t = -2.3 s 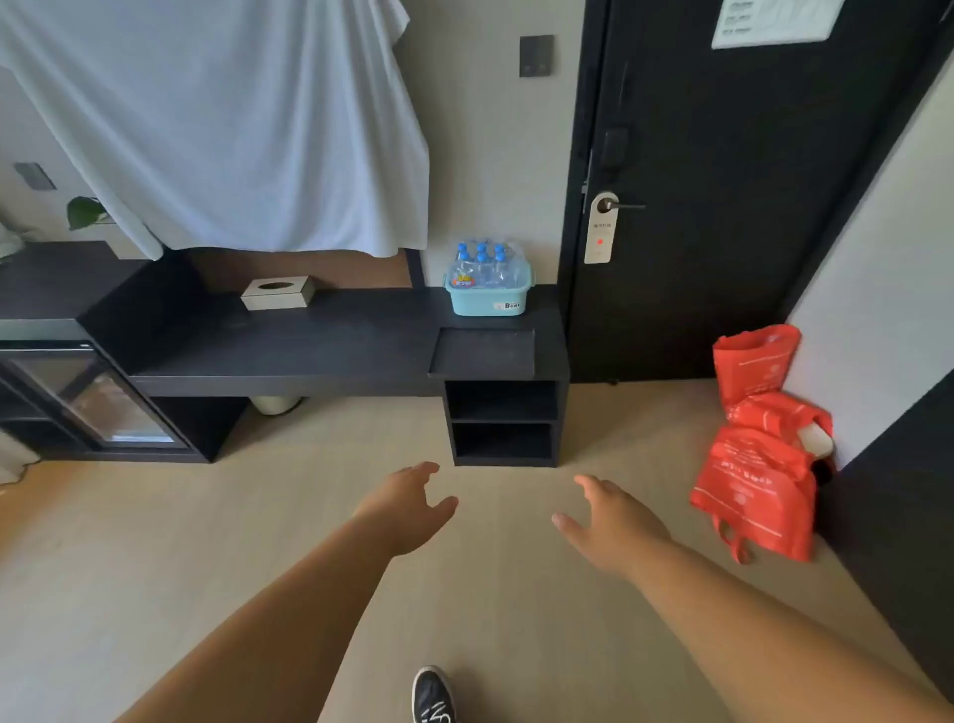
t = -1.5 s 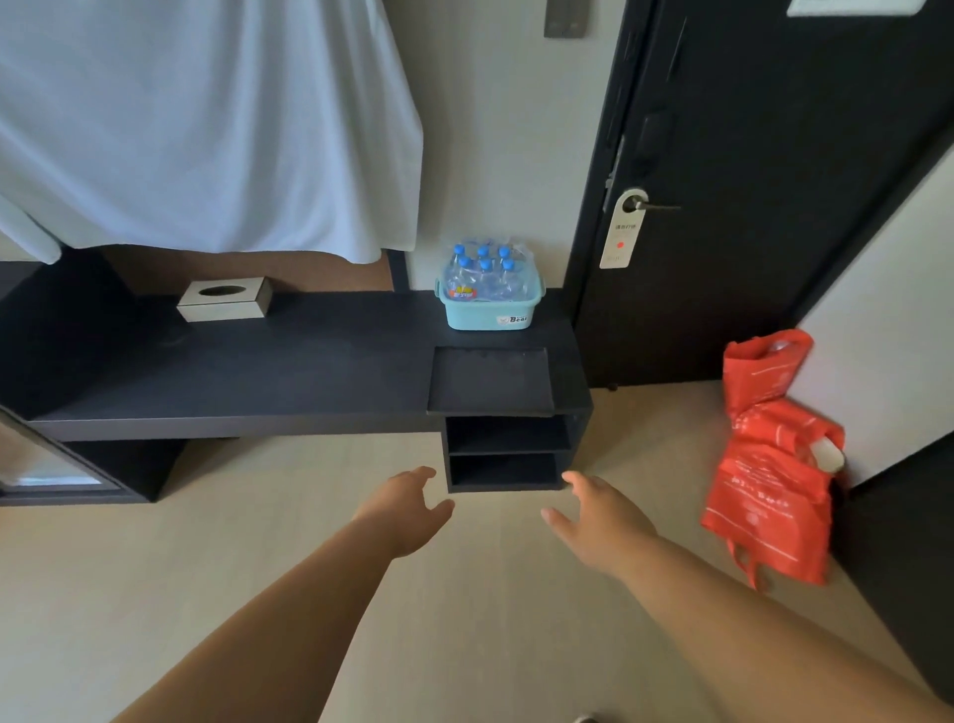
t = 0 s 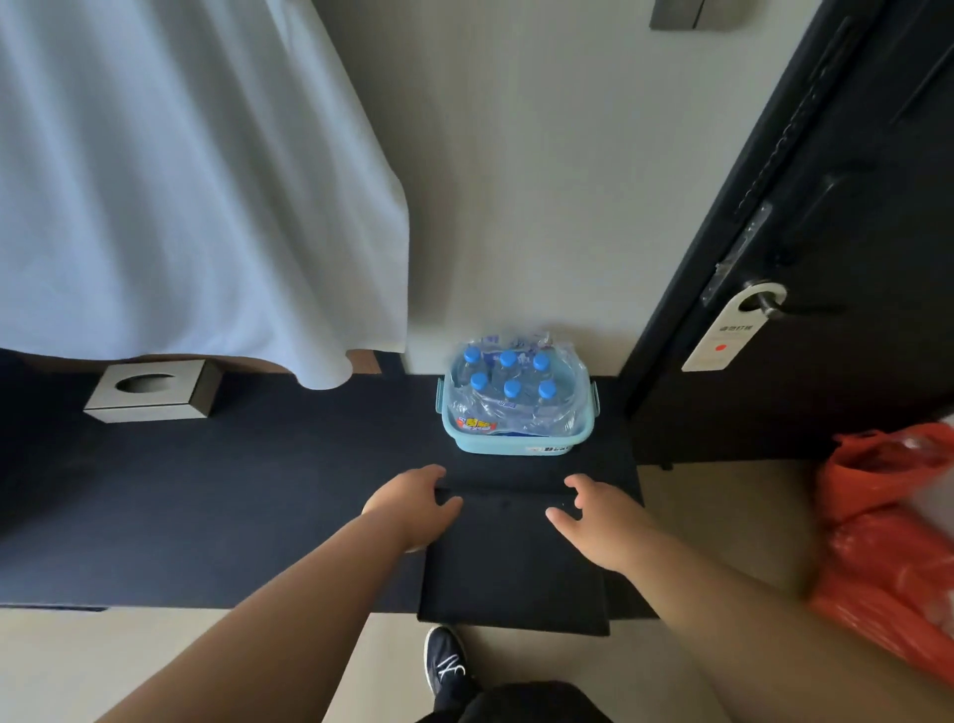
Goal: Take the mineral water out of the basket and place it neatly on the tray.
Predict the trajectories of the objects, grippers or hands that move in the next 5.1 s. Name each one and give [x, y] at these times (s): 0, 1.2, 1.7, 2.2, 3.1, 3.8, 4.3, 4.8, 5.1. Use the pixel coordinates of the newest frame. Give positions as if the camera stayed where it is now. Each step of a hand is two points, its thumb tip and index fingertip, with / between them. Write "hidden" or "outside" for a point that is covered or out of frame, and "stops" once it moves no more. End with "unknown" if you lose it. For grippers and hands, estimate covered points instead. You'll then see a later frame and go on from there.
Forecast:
blue-capped water bottle: [475, 405] [475, 386] [479, 369] [469, 363] [447, 524] [444, 529] [450, 511] stops
blue-capped water bottle: [511, 410] [505, 392] [513, 380] [507, 365] [481, 537] [477, 541] stops
left hand: [458, 497]/[442, 469] [480, 387]/[481, 374] [479, 370]/[475, 372] [474, 355]/[467, 351] [464, 481]/[449, 488] [450, 479]/[440, 488] [458, 391]/[454, 402] [471, 359]/[465, 336] [476, 363]/[468, 353]
right hand: [548, 504]/[568, 474] [508, 397]/[513, 391] [512, 370]/[518, 362] [505, 349]/[513, 342] [484, 497]/[495, 501] [487, 487]/[495, 505] [501, 405]/[502, 414] [505, 368]/[510, 353] [510, 371]/[509, 361]

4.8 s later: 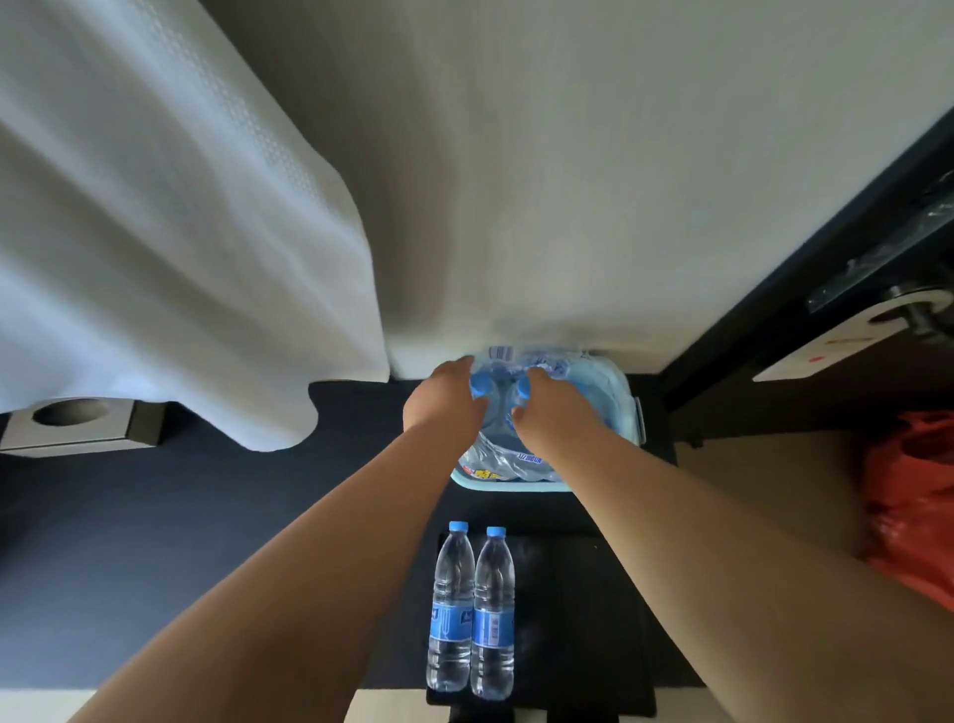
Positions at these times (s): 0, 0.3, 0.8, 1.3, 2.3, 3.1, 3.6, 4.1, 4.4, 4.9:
blue-capped water bottle: [481, 402] [485, 405] [484, 409] [512, 437] [542, 642] [538, 625] [563, 640] stops
blue-capped water bottle: [520, 402] [519, 408] [529, 417] [575, 442] [589, 645] [581, 627] [610, 654] stops
blue-capped water bottle: [567, 399] [567, 399] [567, 399] [567, 399] [567, 399] [567, 399] [567, 399] [566, 402] [563, 403] [546, 415]
left hand: [478, 393]/[468, 356] [484, 393]/[473, 381] [481, 397]/[479, 386] [519, 410]/[514, 378] [541, 577]/[536, 559] [535, 546]/[520, 547] [545, 517]/[534, 510] [558, 399]/[567, 365] [566, 402]/[569, 378] [555, 404]/[544, 390]
right hand: [524, 403]/[530, 376] [531, 402]/[529, 384] [533, 398]/[541, 386] [576, 405]/[589, 387] [572, 580]/[583, 587] [572, 545]/[589, 577] [587, 510]/[599, 522] [574, 433]/[593, 419] [570, 432]/[589, 421] [578, 431]/[590, 421]

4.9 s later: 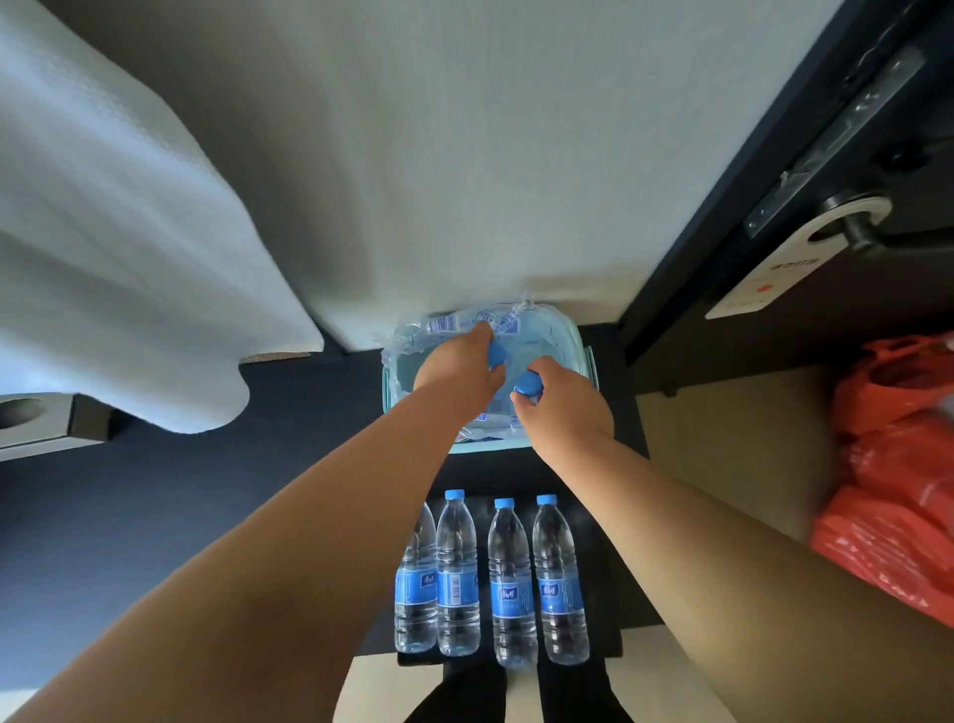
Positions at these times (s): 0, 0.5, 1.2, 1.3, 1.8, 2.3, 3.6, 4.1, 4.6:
blue-capped water bottle: [511, 586] [511, 586] [511, 586] [511, 586] [511, 586] [511, 586] [511, 586] [511, 586] [533, 593]
blue-capped water bottle: [559, 583] [559, 583] [559, 583] [559, 583] [559, 583] [559, 583] [559, 583] [559, 583] [592, 568]
blue-capped water bottle: [493, 373] [474, 395] [489, 584] [489, 594] [494, 584] [502, 579] [503, 579] [503, 579] [502, 590]
blue-capped water bottle: [528, 400] [542, 387] [561, 582] [561, 596] [567, 590] [573, 577] [578, 583] [578, 583] [580, 615]
left hand: [495, 359]/[484, 346] [480, 376]/[461, 355] [485, 556]/[479, 546] [482, 562]/[475, 558] [482, 523]/[469, 521] [495, 512]/[486, 524] [432, 586]/[400, 591] [442, 553]/[401, 576] [441, 552]/[396, 572]
right hand: [519, 384]/[531, 373] [543, 367]/[564, 348] [547, 542]/[561, 520] [546, 552]/[560, 533] [535, 517]/[553, 513] [550, 487]/[569, 501] [600, 552]/[605, 569] [599, 524]/[585, 566] [593, 523]/[616, 555]

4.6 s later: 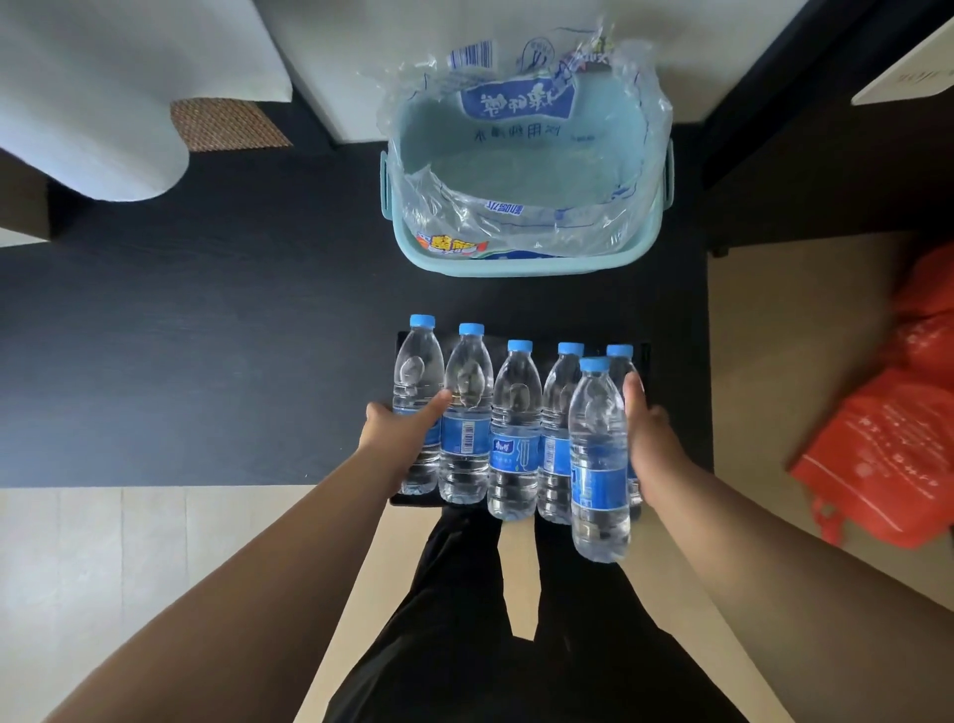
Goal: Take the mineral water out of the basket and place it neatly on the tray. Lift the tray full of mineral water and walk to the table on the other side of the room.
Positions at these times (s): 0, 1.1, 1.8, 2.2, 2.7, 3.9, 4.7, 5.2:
black rectangular tray: [520, 422] [395, 436] [240, 616] outside outside outside outside outside
blue-capped water bottle: [419, 402] outside outside outside outside outside outside outside
blue-capped water bottle: [467, 419] [308, 448] [161, 691] outside outside outside outside outside
blue-capped water bottle: [559, 437] [405, 502] outside outside outside outside outside outside
blue-capped water bottle: [628, 417] hidden hidden hidden hidden outside outside outside
blue-capped water bottle: [514, 435] [391, 450] [220, 643] outside outside outside outside outside
blue-capped water bottle: [598, 465] [527, 433] [280, 566] outside outside outside outside outside
left hand: [448, 390]/[396, 408] [279, 436]/[264, 452] [128, 712]/[170, 705] outside outside outside outside outside
right hand: [632, 371]/[644, 410] [534, 337]/[516, 376] [157, 520]/[276, 471] outside/[46, 620] outside outside outside outside

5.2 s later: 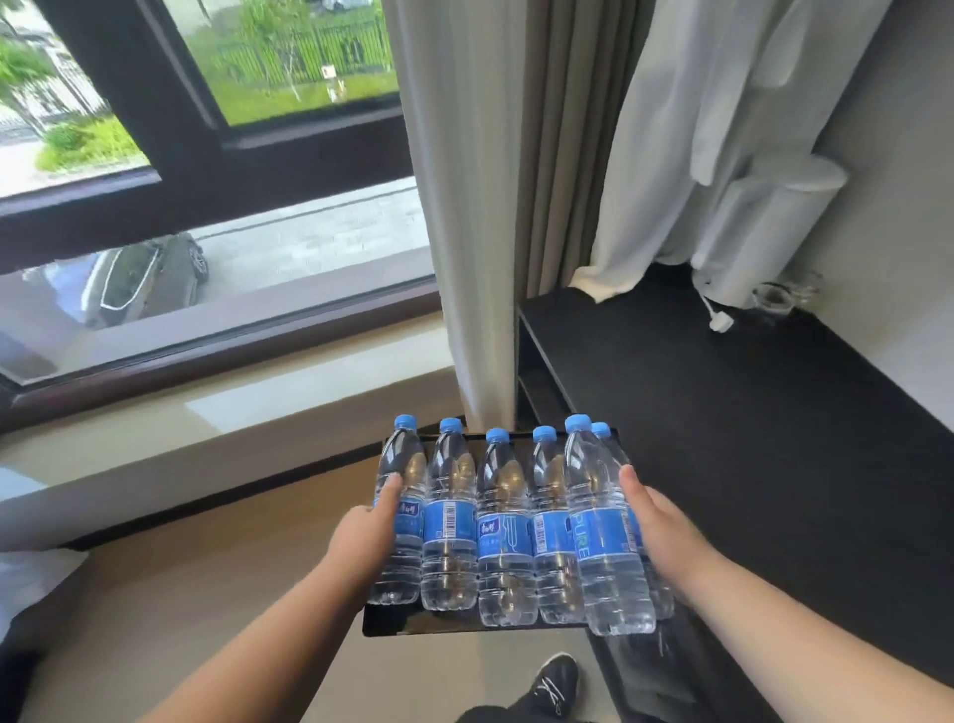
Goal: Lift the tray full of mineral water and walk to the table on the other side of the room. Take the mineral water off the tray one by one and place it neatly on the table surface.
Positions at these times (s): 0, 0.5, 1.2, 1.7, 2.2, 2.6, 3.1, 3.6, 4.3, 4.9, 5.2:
black rectangular tray: [502, 531] [605, 441] [673, 441] [672, 465] [672, 468] [673, 467] [680, 464] stops
blue-capped water bottle: [400, 504] [528, 385] [653, 343] [655, 361] [654, 365] [654, 365] [641, 372] [636, 382] [672, 337] [772, 294] [828, 294]
blue-capped water bottle: [450, 517] [567, 412] [660, 384] [662, 404] [660, 408] [660, 408] [660, 408] [659, 411] [693, 372] [822, 313] [874, 312]
blue-capped water bottle: [553, 526] [664, 435] [711, 445] [713, 464] stops
blue-capped water bottle: [632, 519] [750, 427] [780, 477] [790, 500] [796, 477] stops
blue-capped water bottle: [505, 529] [619, 424] [686, 406] [689, 426] [684, 419] stops
blue-capped water bottle: [601, 528] [709, 453] [737, 488] [743, 505] [717, 465] stops
left hand: [398, 475]/[406, 522] [547, 372]/[525, 399] [663, 358]/[633, 370] [663, 378]/[624, 382] [659, 378]/[623, 378] [667, 376]/[640, 369] [699, 355]/[664, 359] [702, 358]/[679, 357] [737, 318]/[731, 318] [819, 271]/[808, 270] [867, 271]/[854, 271]
right hand: [618, 464]/[588, 496] [740, 401]/[699, 434] [811, 455]/[741, 472] [802, 484]/[773, 511] [786, 496]/[768, 519] [794, 491]/[785, 525] [754, 403]/[797, 420] [714, 367]/[723, 392] [753, 334]/[754, 360] [867, 284]/[881, 297] [912, 290]/[923, 296]

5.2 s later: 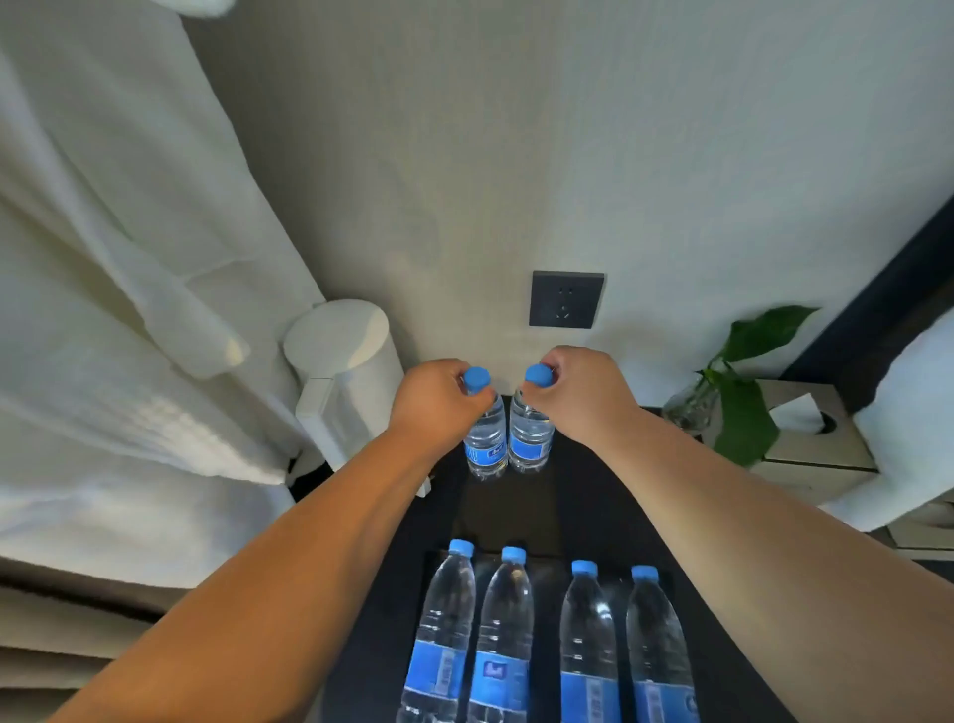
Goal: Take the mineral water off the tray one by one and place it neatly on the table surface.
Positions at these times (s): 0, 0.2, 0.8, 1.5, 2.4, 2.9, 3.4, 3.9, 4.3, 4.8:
blue-capped water bottle: [484, 431] [490, 411] [489, 400] [492, 387] stops
blue-capped water bottle: [502, 651] [502, 651] [502, 651] [503, 679] [526, 612] [568, 465] [579, 429] [581, 423] stops
blue-capped water bottle: [659, 659] [659, 659] [659, 659] [659, 659] [659, 659] [659, 659] [659, 659] [659, 659] [675, 712] [680, 711]
blue-capped water bottle: [441, 644] [441, 644] [441, 644] [449, 670] [467, 597] [476, 466] [483, 441] stops
blue-capped water bottle: [589, 656] [589, 656] [589, 656] [589, 656] [589, 656] [589, 656] [589, 656] [589, 656] [589, 656] outside
left hand: [487, 388]/[476, 391] [496, 369]/[484, 371] [493, 407]/[470, 385] [488, 548]/[461, 546] [492, 502]/[467, 502] [485, 415]/[464, 426] [484, 400]/[467, 406] [496, 463]/[467, 464] [580, 571]/[554, 580] [605, 572]/[581, 597]
right hand: [530, 386]/[540, 385] [533, 374]/[541, 375] [529, 412]/[550, 386] [495, 550]/[531, 562] [527, 511]/[551, 518] [569, 412]/[582, 414] [582, 383]/[591, 383] [591, 413]/[609, 406] [623, 563]/[635, 554] [620, 573]/[649, 602]

